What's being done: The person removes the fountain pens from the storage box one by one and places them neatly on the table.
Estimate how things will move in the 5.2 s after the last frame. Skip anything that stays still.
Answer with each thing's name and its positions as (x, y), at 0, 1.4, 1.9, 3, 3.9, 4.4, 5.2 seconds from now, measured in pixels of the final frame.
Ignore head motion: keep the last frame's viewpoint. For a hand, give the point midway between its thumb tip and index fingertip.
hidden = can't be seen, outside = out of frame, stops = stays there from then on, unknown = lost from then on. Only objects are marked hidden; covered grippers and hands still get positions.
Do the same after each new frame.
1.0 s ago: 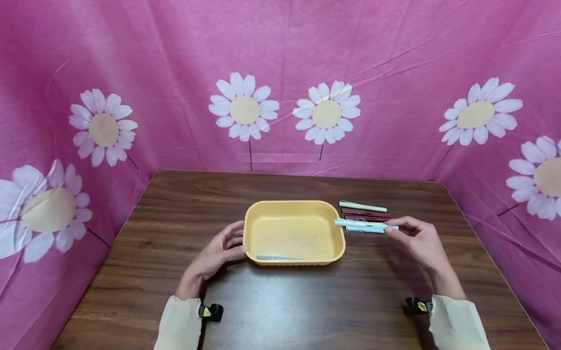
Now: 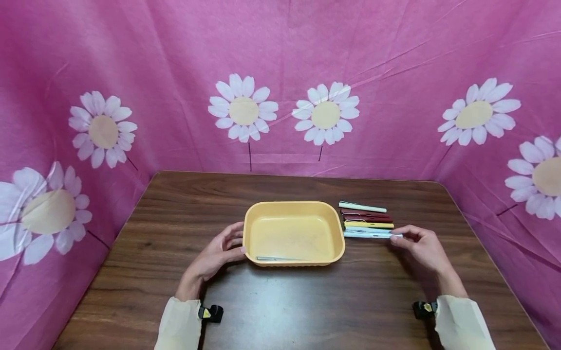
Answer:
right hand: (401, 237) (397, 239) (396, 235) (370, 215) (320, 223) (303, 231) (299, 257)

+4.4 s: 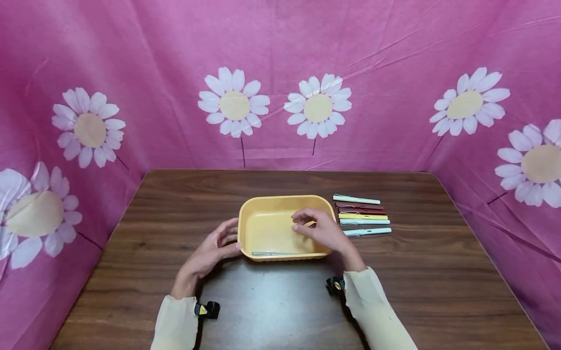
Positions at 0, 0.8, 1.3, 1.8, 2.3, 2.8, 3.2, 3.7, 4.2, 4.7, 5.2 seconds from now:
gray-green fountain pen: (277, 254) (277, 254) (280, 254) (282, 253) (282, 244) (294, 236) (306, 232) (330, 229) (344, 230) (358, 229) (370, 235)
right hand: (298, 226) (294, 252) (295, 257) (297, 256) (296, 247) (309, 238) (322, 235) (344, 234) (359, 234) (372, 234) (385, 238)

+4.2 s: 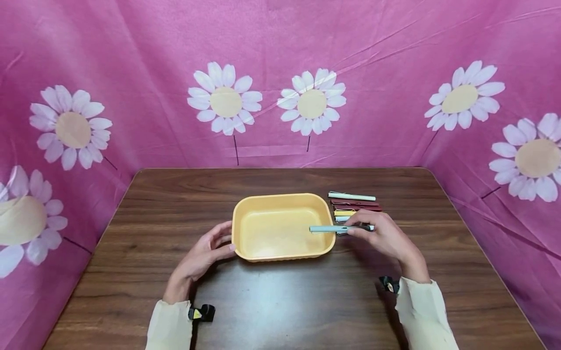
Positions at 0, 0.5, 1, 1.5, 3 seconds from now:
gray-green fountain pen: (340, 228) (354, 228) (366, 233) stops
right hand: (355, 233) (368, 232) (381, 235) stops

